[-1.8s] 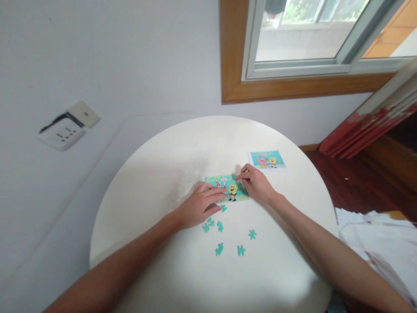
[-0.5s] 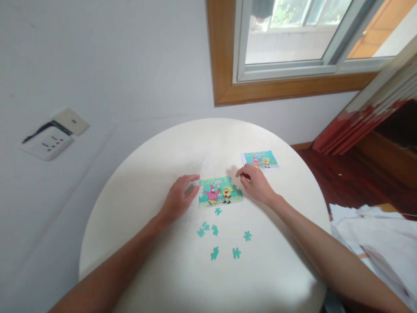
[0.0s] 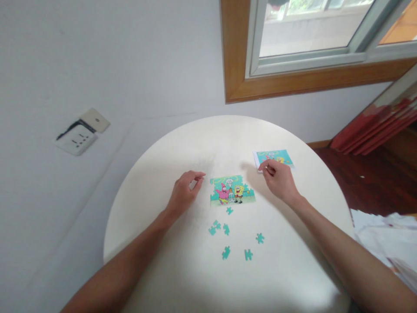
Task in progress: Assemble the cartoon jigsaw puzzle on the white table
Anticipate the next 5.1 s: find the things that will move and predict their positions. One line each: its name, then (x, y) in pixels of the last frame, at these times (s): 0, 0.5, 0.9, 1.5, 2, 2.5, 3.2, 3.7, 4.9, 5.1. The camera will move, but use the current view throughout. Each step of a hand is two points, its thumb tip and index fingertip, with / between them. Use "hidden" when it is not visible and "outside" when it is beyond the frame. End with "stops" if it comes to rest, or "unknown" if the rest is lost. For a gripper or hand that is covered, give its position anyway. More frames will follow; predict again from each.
teal jigsaw edge piece: (226, 252) (226, 252) (226, 252) (226, 252) (226, 252) (226, 252) (226, 252) (226, 253) (211, 185) (211, 184)
left hand: (201, 180)/(205, 176) (202, 182)/(206, 179) (203, 182)/(206, 180) (217, 219)/(219, 221) (219, 224)/(219, 227) (217, 224)/(216, 226) (220, 243)/(223, 236) (228, 255)/(227, 253) (212, 185)/(211, 184) (210, 184)/(210, 180)
right hand: (267, 172)/(261, 173) (265, 176)/(261, 177) (257, 187)/(249, 190) (258, 182)/(252, 185) (257, 182)/(250, 185) stops

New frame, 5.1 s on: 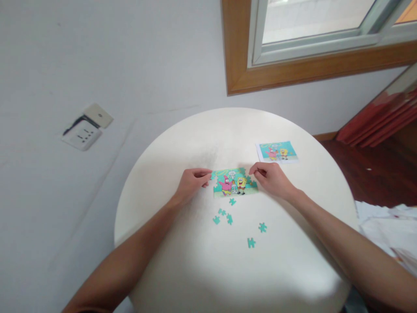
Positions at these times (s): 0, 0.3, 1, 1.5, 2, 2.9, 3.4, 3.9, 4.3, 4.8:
left hand: (213, 176)/(213, 173) (211, 178)/(211, 177) (214, 181)/(214, 182) (213, 182)/(213, 182) (203, 185)/(214, 183) (205, 187)/(218, 185) (233, 207)/(231, 202) (235, 208)/(237, 206) (236, 209)/(233, 202) (231, 206)/(232, 209)

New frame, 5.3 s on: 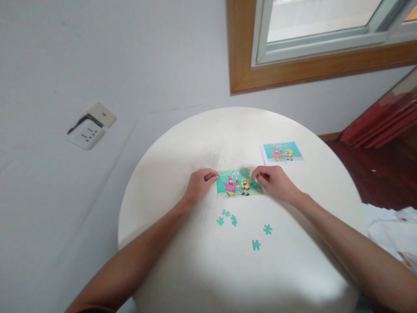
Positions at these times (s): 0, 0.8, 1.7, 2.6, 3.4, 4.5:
left hand: (218, 178)/(218, 178) (210, 179)/(220, 177) (207, 177)/(217, 173) (214, 180)/(215, 176) (213, 182)/(223, 179) (215, 185)/(218, 173)
right hand: (260, 179)/(253, 181) (259, 179)/(253, 182) (259, 178)/(253, 182) (254, 176)/(246, 169) stops

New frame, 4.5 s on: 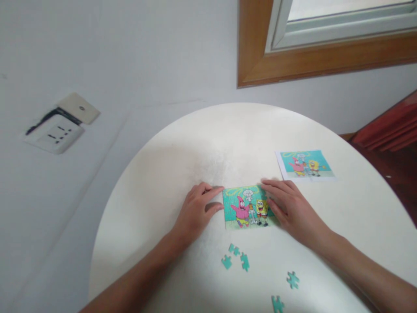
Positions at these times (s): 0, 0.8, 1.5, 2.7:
right hand: (272, 200)/(259, 189) (277, 197)/(264, 191) (294, 182)/(282, 181) (290, 203)/(280, 200)

